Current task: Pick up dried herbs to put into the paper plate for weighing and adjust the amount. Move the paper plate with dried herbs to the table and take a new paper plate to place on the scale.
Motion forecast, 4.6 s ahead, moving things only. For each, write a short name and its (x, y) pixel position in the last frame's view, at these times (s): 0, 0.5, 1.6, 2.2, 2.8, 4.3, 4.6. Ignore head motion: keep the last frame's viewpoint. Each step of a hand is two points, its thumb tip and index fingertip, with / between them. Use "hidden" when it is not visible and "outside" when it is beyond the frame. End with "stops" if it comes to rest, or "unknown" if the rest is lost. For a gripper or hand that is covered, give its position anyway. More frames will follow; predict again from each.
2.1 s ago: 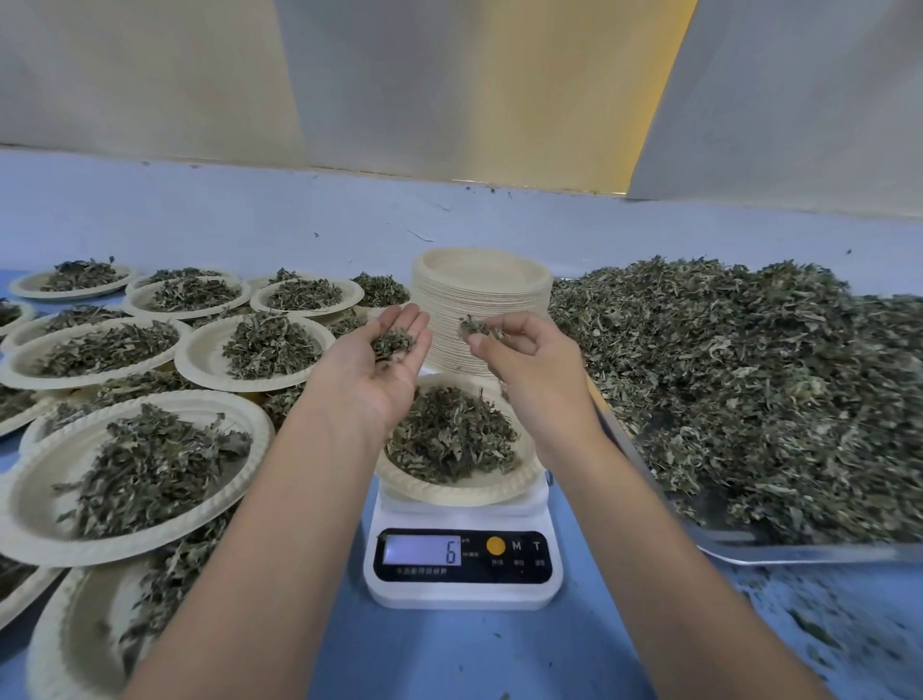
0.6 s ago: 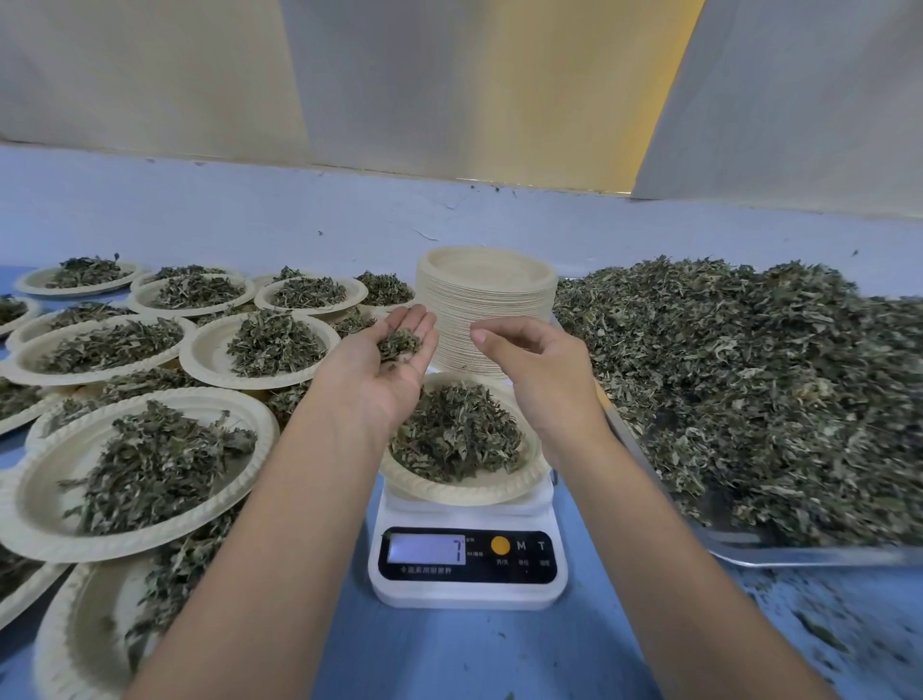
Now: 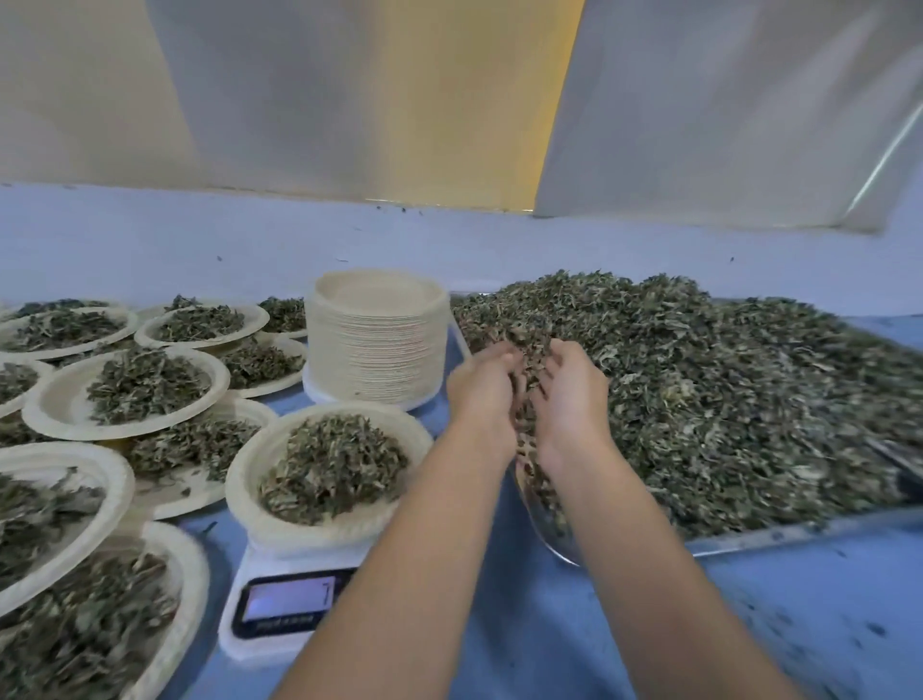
paper plate with dried herbs: (332, 473) (332, 473) (332, 473) (338, 465) (107, 382) hidden outside
small bunch of dried herbs: (525, 369) (589, 379) hidden hidden hidden hidden hidden
left hand: (514, 363)/(519, 351) (583, 362)/(600, 374) (222, 393)/(245, 368) (258, 430)/(268, 386) (25, 377)/(14, 325) unknown
right hand: (547, 346)/(524, 340) (594, 369)/(584, 345) (425, 390)/(411, 371) (408, 393)/(401, 367) (237, 368)/(226, 372) outside outside

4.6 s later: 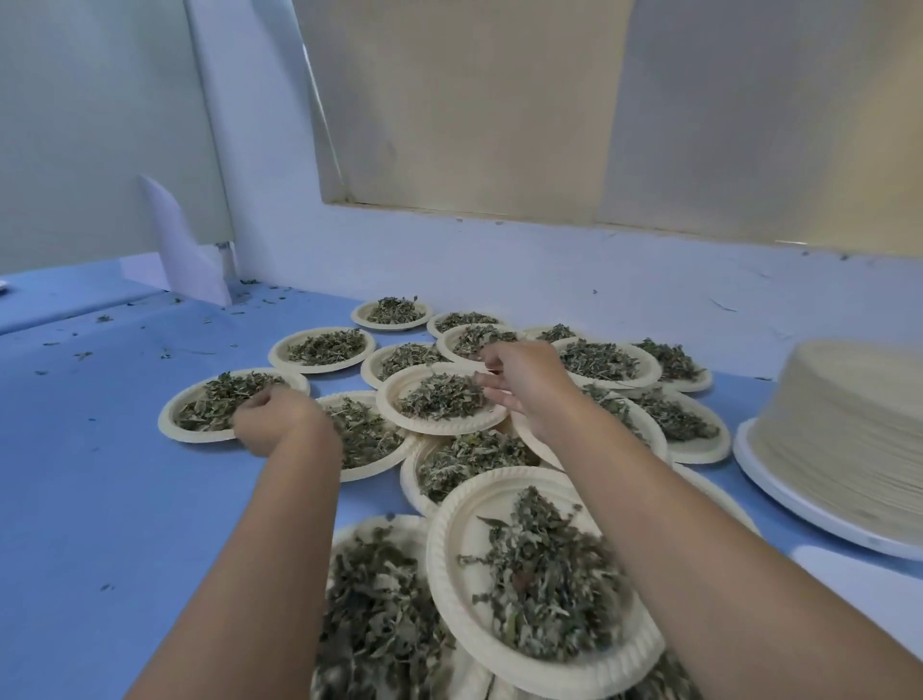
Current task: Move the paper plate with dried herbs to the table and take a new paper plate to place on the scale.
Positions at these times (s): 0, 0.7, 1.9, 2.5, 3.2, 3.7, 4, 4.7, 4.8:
beige paper plate: (870, 378) (870, 378) (920, 463) outside outside stops
left hand: (275, 397)/(273, 396) (798, 388)/(837, 391) (839, 464)/(846, 458) (755, 474)/(773, 550) outside outside outside outside outside
right hand: (486, 358)/(482, 356) (889, 395)/(855, 393) outside outside outside outside outside outside outside

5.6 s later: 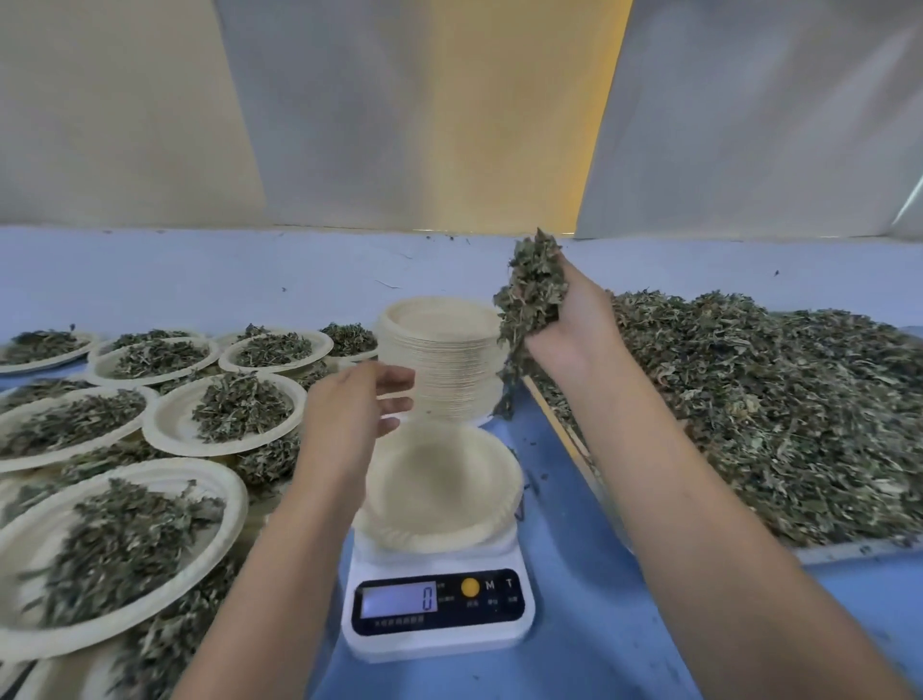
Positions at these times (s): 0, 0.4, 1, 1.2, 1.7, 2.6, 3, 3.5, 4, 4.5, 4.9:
large handful of dried herbs: (529, 296) (440, 387) (447, 376) (447, 392) (448, 402) (446, 370) (450, 470) stops
left hand: (377, 370)/(411, 371) (346, 361)/(382, 366) (345, 362)/(381, 365) (345, 363)/(380, 365) (343, 365)/(377, 366) (345, 364)/(380, 369) (342, 368)/(376, 371) (357, 368)/(392, 374) (447, 347)/(479, 355) (461, 351)/(494, 357) (476, 317)/(507, 328)
right hand: (535, 253)/(517, 243) (436, 349)/(417, 344) (437, 336)/(413, 331) (420, 348)/(402, 346) (412, 365)/(409, 350) (425, 352)/(421, 336) (425, 343)/(421, 328) (436, 375)/(423, 359) (559, 412)/(568, 380) (562, 399)/(569, 381) (546, 383)/(547, 352)

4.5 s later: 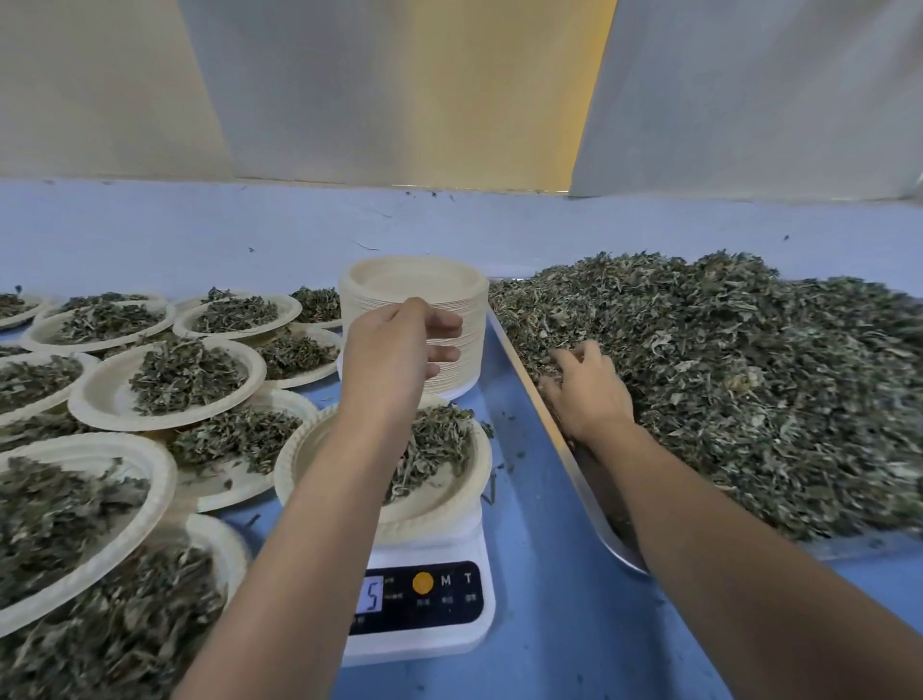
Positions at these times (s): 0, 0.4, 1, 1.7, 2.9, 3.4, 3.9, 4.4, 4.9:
small handful of dried herbs: hidden hidden (560, 350) (578, 354) (387, 358) (398, 360) (397, 323) (391, 326) (395, 311)
left hand: (423, 313)/(459, 320) (441, 273)/(478, 287) (409, 313)/(448, 324) (367, 337)/(403, 346) (283, 329)/(320, 329) (282, 333)/(322, 333) stops
right hand: (547, 370)/(555, 351) (531, 354)/(533, 320) (557, 376)/(554, 356) (572, 337)/(586, 340) (382, 351)/(362, 334) (387, 361)/(357, 336) (399, 321)/(371, 304) (395, 324)/(366, 306) (371, 301)/(351, 325)

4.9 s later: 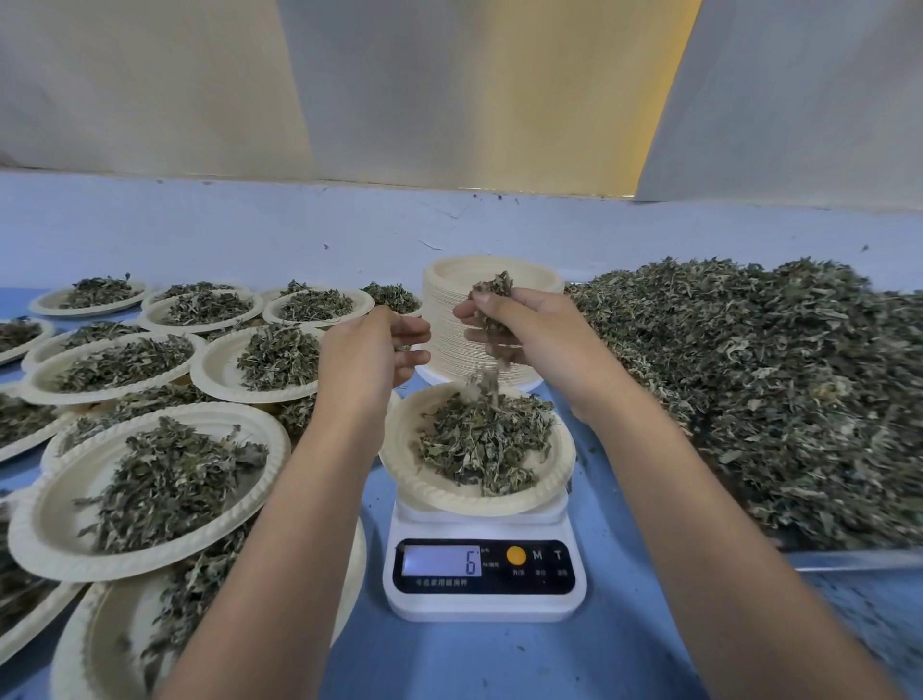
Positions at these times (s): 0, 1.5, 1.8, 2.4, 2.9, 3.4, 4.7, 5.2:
beige paper plate: (477, 447) (477, 447) (477, 447) (477, 447) (477, 447) (481, 446) (181, 269) (86, 267)
left hand: (388, 322)/(424, 325) (384, 323)/(420, 325) (384, 324)/(420, 326) (364, 338)/(390, 344) (378, 374)/(377, 361) (388, 384)/(400, 375) (115, 277)/(119, 286) (64, 300)/(70, 306)
right hand: (472, 294)/(454, 314) (460, 317)/(451, 328) (463, 319)/(449, 323) (542, 340)/(520, 322) (552, 380)/(533, 357) (545, 383)/(521, 360) (261, 284)/(252, 286) (208, 259)/(212, 263)

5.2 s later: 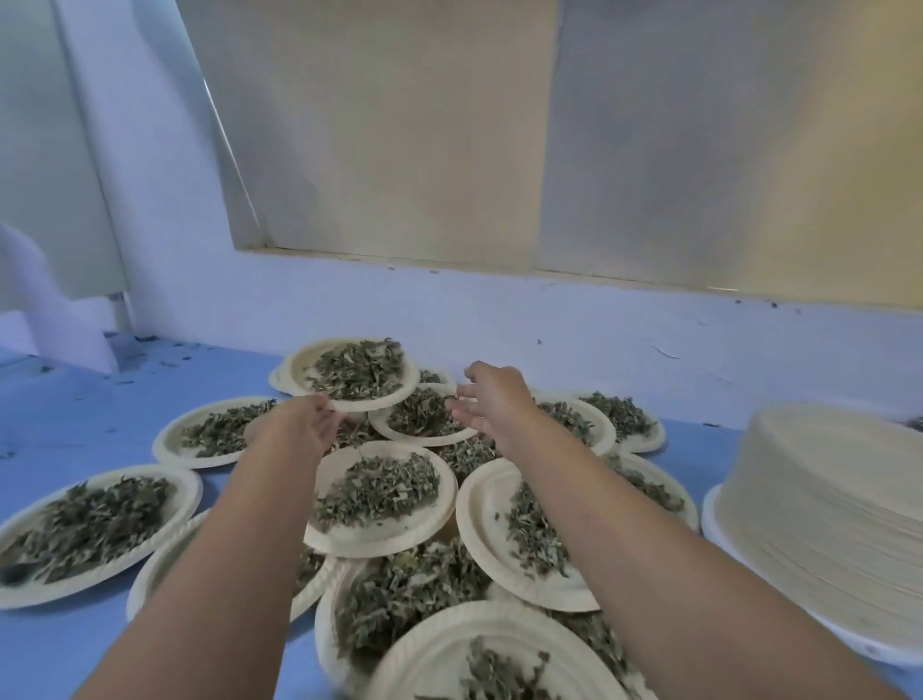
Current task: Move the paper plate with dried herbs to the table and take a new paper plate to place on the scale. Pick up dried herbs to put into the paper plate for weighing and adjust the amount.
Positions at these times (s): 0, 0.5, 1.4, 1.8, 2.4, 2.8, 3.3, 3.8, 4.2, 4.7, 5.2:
beige paper plate: (352, 374) (322, 389) stops
beige paper plate: (851, 459) (851, 459) (851, 459) (851, 459) (851, 459) (875, 460) outside outside outside outside outside
left hand: (328, 406)/(326, 406) (313, 409)/(306, 404) (394, 399)/(394, 391) (710, 450)/(751, 444) (789, 493)/(833, 486) (806, 511)/(851, 502) (838, 478)/(863, 520) (844, 606)/(893, 685) (757, 621)/outside (775, 640)/(769, 696) outside
right hand: (470, 377)/(465, 376) (471, 382)/(463, 383) (555, 387)/(540, 381) (831, 443)/(792, 433) (892, 495)/(877, 516) outside/(866, 499) outside/(917, 537) outside outside outside outside

